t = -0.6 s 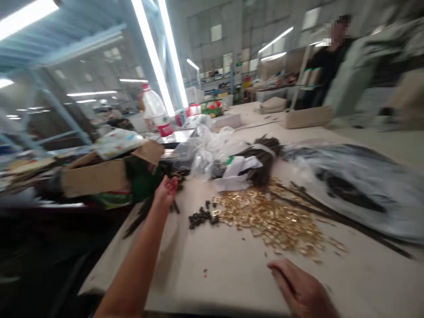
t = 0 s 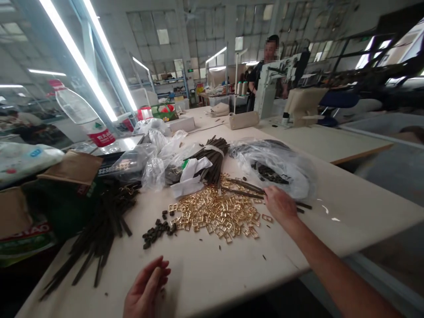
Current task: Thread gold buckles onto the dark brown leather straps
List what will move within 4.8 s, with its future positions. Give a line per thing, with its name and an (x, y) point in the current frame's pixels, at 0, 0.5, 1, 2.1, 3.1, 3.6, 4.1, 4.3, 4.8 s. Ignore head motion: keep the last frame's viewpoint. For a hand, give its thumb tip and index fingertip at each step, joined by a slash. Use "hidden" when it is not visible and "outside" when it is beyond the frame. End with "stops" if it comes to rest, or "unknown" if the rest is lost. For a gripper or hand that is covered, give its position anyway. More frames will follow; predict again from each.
dark brown leather strap: (255, 196) (238, 203) (223, 298) (249, 304) (251, 308) (246, 289) (242, 262) stops
left hand: (161, 268)/(160, 260) (173, 272)/(171, 259) (175, 271)/(183, 258) (196, 287)/(203, 286) (202, 296)/(206, 307) (227, 303)/(236, 305) unknown
right hand: (266, 194)/(263, 193) (258, 214)/(254, 212) (241, 307)/outside (252, 309)/(242, 306) (251, 313)/(243, 306) (235, 292)/(230, 293) (235, 263)/(233, 263) stops

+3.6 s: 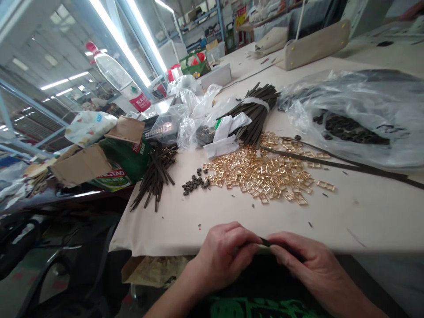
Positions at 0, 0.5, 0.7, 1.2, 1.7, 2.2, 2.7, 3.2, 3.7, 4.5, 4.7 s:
dark brown leather strap: (282, 247) (279, 224) (278, 221) (280, 222) (276, 220) (275, 223) (276, 222) (265, 240) (265, 252) (252, 254) (248, 253)
small dark leather keeper loop: hidden hidden hidden hidden hidden hidden (203, 184) (237, 227) (238, 238) hidden hidden
right hand: (268, 246)/(261, 245) (270, 223)/(268, 223) (268, 221)/(267, 222) (268, 221)/(265, 223) (269, 221)/(267, 221) (268, 223)/(266, 223) (268, 221)/(264, 223) (253, 233)/(251, 241) (253, 244)/(258, 259) (241, 257)/(252, 269) (240, 255)/(250, 271)

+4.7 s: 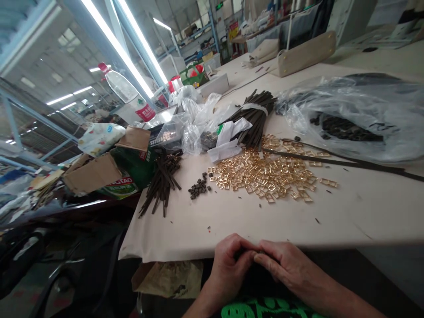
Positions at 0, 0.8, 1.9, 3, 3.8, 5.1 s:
dark brown leather strap: (260, 252) (262, 223) (264, 227) (254, 238) (249, 235) (249, 244)
gold buckle: hidden hidden (224, 184) (231, 234) (240, 236) (235, 234)
left hand: (254, 251)/(257, 254) (216, 196)/(216, 198) (223, 180)/(226, 183) (226, 229)/(229, 230) (236, 233)/(236, 234) (235, 235)/(230, 231)
right hand: (253, 254)/(263, 270) (264, 225)/(267, 240) (265, 228)/(267, 242) (255, 242)/(260, 258) (244, 240)/(243, 245) (254, 247)/(254, 258)

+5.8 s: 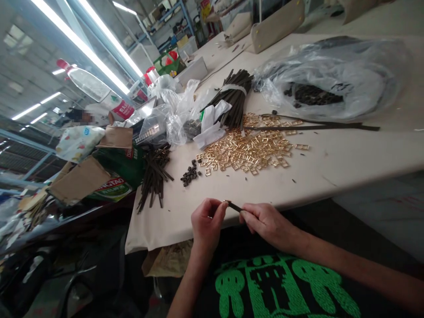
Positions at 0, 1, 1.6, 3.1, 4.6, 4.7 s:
dark brown leather strap: (237, 208) (239, 208) (242, 212) (227, 211) (246, 218) (246, 218)
gold buckle: (227, 203) (241, 210) (238, 214) stops
left hand: (226, 203)/(223, 210) (240, 212)/(235, 210) (235, 211)/(231, 211) (233, 210)/(235, 219) (234, 217)/(233, 218) (232, 217)/(234, 217)

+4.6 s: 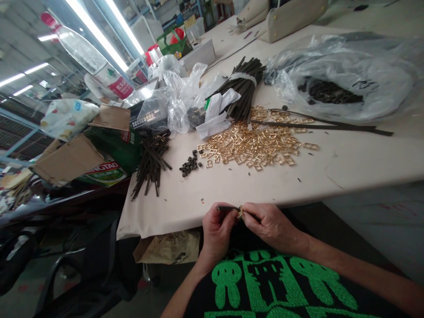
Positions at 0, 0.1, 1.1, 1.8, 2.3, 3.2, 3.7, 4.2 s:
dark brown leather strap: (248, 213) (248, 213) (237, 229) (249, 219) (251, 222) (250, 219) (242, 223) (241, 229)
gold buckle: (240, 213) (239, 212) (241, 226) (237, 218) (238, 220) (239, 218) (240, 224) (247, 229)
left hand: (236, 211)/(234, 212) (233, 211)/(235, 211) (240, 222)/(241, 222) (235, 217)/(236, 216) (238, 219)/(240, 216) (240, 221)/(238, 212) (235, 224)/(232, 219) (242, 228)/(246, 228)
right hand: (242, 213)/(250, 225) (242, 211)/(251, 224) (241, 226)/(256, 237) (242, 221)/(237, 215) (246, 223)/(237, 223) (244, 219)/(236, 222) (248, 227)/(253, 234) (254, 228)/(259, 236)

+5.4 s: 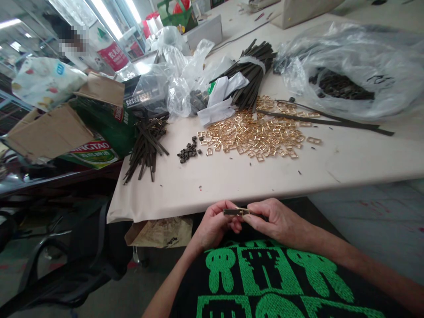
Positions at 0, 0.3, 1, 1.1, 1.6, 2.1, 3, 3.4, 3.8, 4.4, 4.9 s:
dark brown leather strap: (237, 212) (238, 216) (251, 239) (245, 228) (226, 165) (232, 166) (236, 166) stops
small dark leather keeper loop: hidden hidden hidden hidden (225, 170) (231, 171) (236, 172) stops
gold buckle: (243, 211) (243, 215) (256, 230) (251, 222) (229, 190) (237, 191) (239, 191) (239, 193) (238, 193) (240, 192) (244, 191)
left hand: (238, 212)/(237, 215) (239, 213)/(243, 215) (249, 232)/(245, 235) (245, 221)/(241, 224) (229, 195)/(229, 199) (240, 194)/(238, 196) (241, 195)/(240, 197) (242, 195)/(240, 196) (241, 195)/(241, 197) (244, 197)/(243, 203) (247, 196)/(246, 201)
right hand: (242, 218)/(257, 231) (242, 221)/(247, 236) (246, 219)/(267, 222) (237, 209)/(255, 208) (241, 198)/(229, 194) (238, 194)/(240, 203) (236, 198)/(243, 193) (237, 193)/(243, 202) (239, 191)/(243, 195) (237, 189)/(241, 198) (238, 191)/(241, 198)

